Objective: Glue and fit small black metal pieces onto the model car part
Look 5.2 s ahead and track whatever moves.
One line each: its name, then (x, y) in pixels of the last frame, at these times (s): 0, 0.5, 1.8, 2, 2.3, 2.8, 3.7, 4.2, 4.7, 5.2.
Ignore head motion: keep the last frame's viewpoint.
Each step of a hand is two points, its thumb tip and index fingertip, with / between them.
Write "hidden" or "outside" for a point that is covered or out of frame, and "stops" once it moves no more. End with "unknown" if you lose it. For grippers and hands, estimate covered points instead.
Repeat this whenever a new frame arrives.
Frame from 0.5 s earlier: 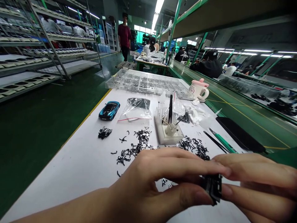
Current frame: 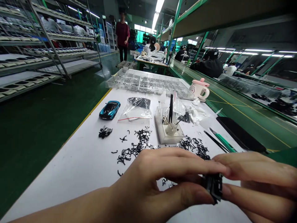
black and silver model car part: (214, 186) (205, 176) (224, 196) (230, 207) (223, 195) (206, 164) (208, 156) (199, 168) (199, 162) (194, 168)
left hand: (216, 202)/(233, 175) (205, 189)/(223, 168) unknown

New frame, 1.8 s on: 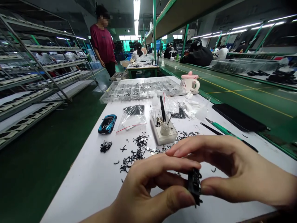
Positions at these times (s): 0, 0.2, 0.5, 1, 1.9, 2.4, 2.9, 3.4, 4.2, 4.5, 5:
black and silver model car part: (195, 185) (199, 194) (194, 184) (189, 159) (191, 151) (182, 164) (182, 159) (179, 164) (178, 161) stops
left hand: (225, 173)/(205, 140) (227, 195)/(208, 145) (194, 192)/(202, 167) (178, 158)/(173, 130) (172, 147)/(174, 141) (185, 184)/(198, 150) (175, 177)/(184, 145) (179, 181)/(189, 147) (179, 169)/(180, 149) (181, 172)/(182, 150) (181, 171)/(183, 151)
right hand: (192, 193)/(176, 158) (192, 205)/(167, 165) (194, 205)/(174, 167) (189, 165)/(187, 166) (181, 164)/(190, 157) (180, 168)/(177, 158) (185, 176)/(184, 152) (190, 174)/(183, 167) (187, 170)/(184, 164) (185, 172)/(183, 166) (185, 168)/(184, 167)

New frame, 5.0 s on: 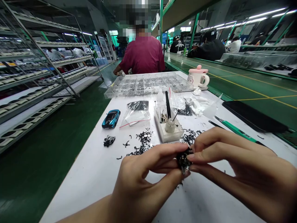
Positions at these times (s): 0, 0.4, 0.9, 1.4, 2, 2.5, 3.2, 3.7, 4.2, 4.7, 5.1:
black and silver model car part: (185, 160) (186, 157) (187, 155) (192, 158) (188, 161) (189, 164) (188, 169) (189, 166) (191, 165) (190, 156) (186, 154)
left hand: (187, 172)/(192, 150) (193, 184)/(192, 147) (196, 179)/(191, 145) (199, 180)/(190, 140) (195, 183)/(180, 153) (196, 186)/(180, 161) (198, 191)/(177, 170) (202, 193)/(182, 165) (189, 159)/(183, 162) (200, 179)/(183, 159) (193, 163)/(191, 136)
right hand: (192, 169)/(192, 168) (196, 163)/(188, 164) (197, 166)/(190, 156) (196, 172)/(192, 148) (191, 174)/(187, 157) (193, 181)/(188, 161) (192, 189)/(187, 165) (192, 185)/(188, 160) (191, 180)/(190, 155) (194, 179)/(192, 169) (185, 168)/(186, 146)

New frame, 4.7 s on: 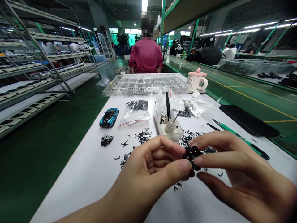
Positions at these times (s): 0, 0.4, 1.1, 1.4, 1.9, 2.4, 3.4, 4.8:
black and silver model car part: (193, 157) (190, 154) (190, 156) (194, 158) (193, 159) (192, 159) (194, 160) (203, 167)
left hand: (204, 180)/(187, 160) (197, 163)/(194, 137) (198, 166)/(195, 142) (196, 159)/(191, 147) (196, 161)/(185, 152) (195, 158)/(184, 156) (195, 158)/(183, 158) (197, 163)/(194, 162)
right hand: (196, 180)/(196, 170) (190, 169)/(189, 147) (195, 162)/(198, 164) (194, 168)/(194, 158) (195, 168)/(194, 155) (195, 166)/(192, 155) (196, 164)/(191, 158) (186, 170)/(190, 148)

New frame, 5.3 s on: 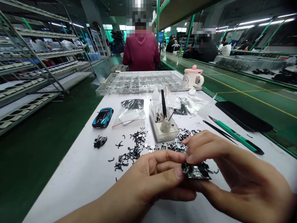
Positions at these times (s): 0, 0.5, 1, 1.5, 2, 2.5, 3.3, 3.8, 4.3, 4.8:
black and silver model car part: (196, 171) (197, 173) (197, 172) (194, 166) (193, 168) (193, 166) (193, 166) (187, 158) stops
left hand: (193, 168)/(195, 164) (193, 168)/(192, 164) (191, 166)/(189, 162) (191, 162)/(190, 158) (187, 164)/(187, 156) (187, 162)/(186, 154) (200, 171)/(193, 145) (197, 181)/(189, 142) (201, 188)/(193, 148) (200, 188)/(192, 148)
right hand: (188, 175)/(193, 167) (190, 180)/(196, 174) (190, 177)/(193, 173) (189, 170)/(194, 162) (189, 172)/(202, 172) (188, 167)/(194, 164) (194, 173)/(192, 170) (188, 183)/(190, 160) (193, 179)/(193, 168) (190, 174)/(190, 172)

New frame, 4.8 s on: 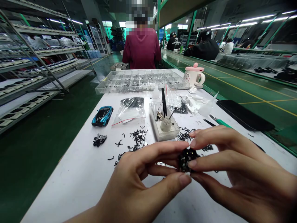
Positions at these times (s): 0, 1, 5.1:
left hand: (201, 189)/(194, 148) (191, 180)/(190, 145) unknown
right hand: (191, 174)/(192, 173) (190, 176)/(187, 151) unknown

